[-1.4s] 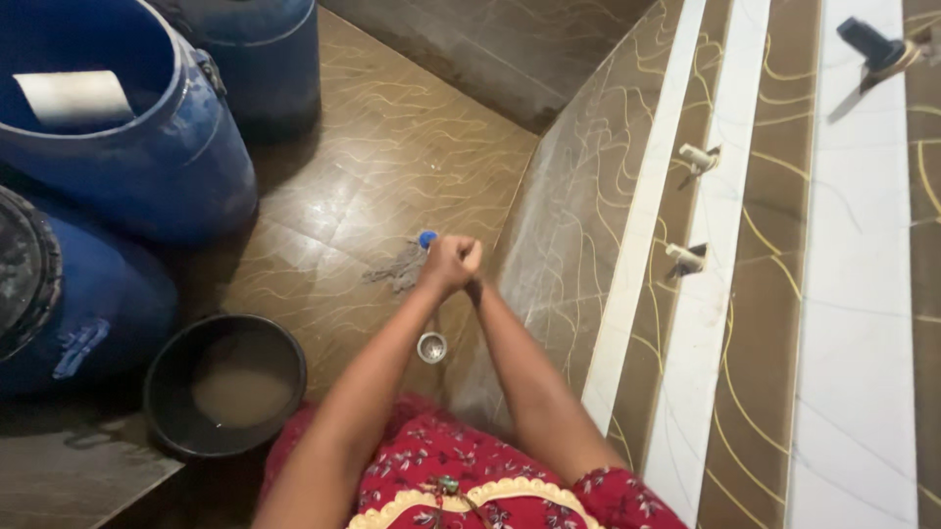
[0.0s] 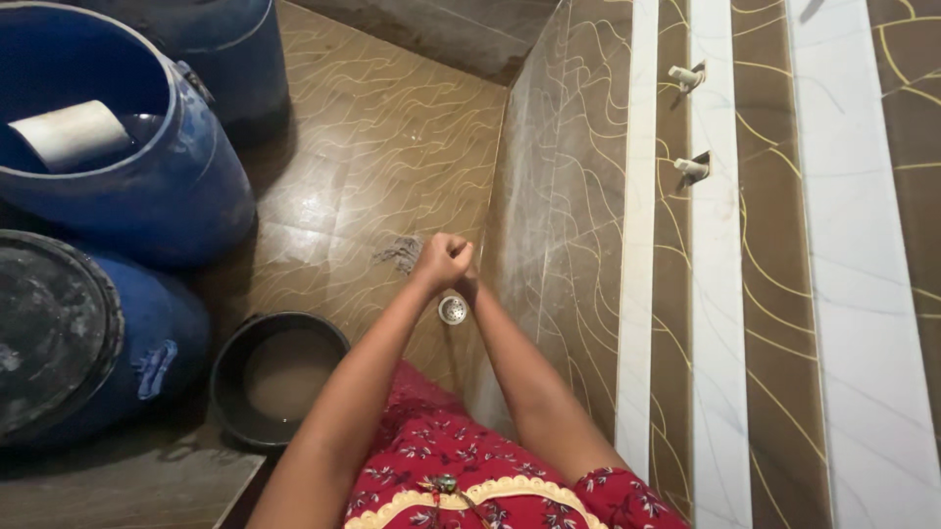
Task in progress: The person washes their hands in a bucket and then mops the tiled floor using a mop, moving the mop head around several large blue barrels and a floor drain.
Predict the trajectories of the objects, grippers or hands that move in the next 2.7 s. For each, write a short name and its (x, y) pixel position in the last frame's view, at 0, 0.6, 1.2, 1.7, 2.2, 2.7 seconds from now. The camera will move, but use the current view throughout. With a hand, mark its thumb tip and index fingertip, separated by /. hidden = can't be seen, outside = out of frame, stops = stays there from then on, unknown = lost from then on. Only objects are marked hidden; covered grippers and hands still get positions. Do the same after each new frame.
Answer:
mop with blue cap and grey strings: (418, 256) (406, 263) (426, 285) (443, 269) (424, 212) (401, 218)
left hand: (469, 246)/(454, 260) (459, 243)/(442, 256) (497, 268)/(479, 274) (492, 298)/(485, 298) (489, 284)/(483, 282) (477, 272)/(473, 263)
right hand: (424, 243)/(418, 250) (405, 259)/(407, 245) (468, 241)/(451, 242) (451, 267)/(436, 262) (442, 246)/(440, 228) (409, 224)/(405, 218)

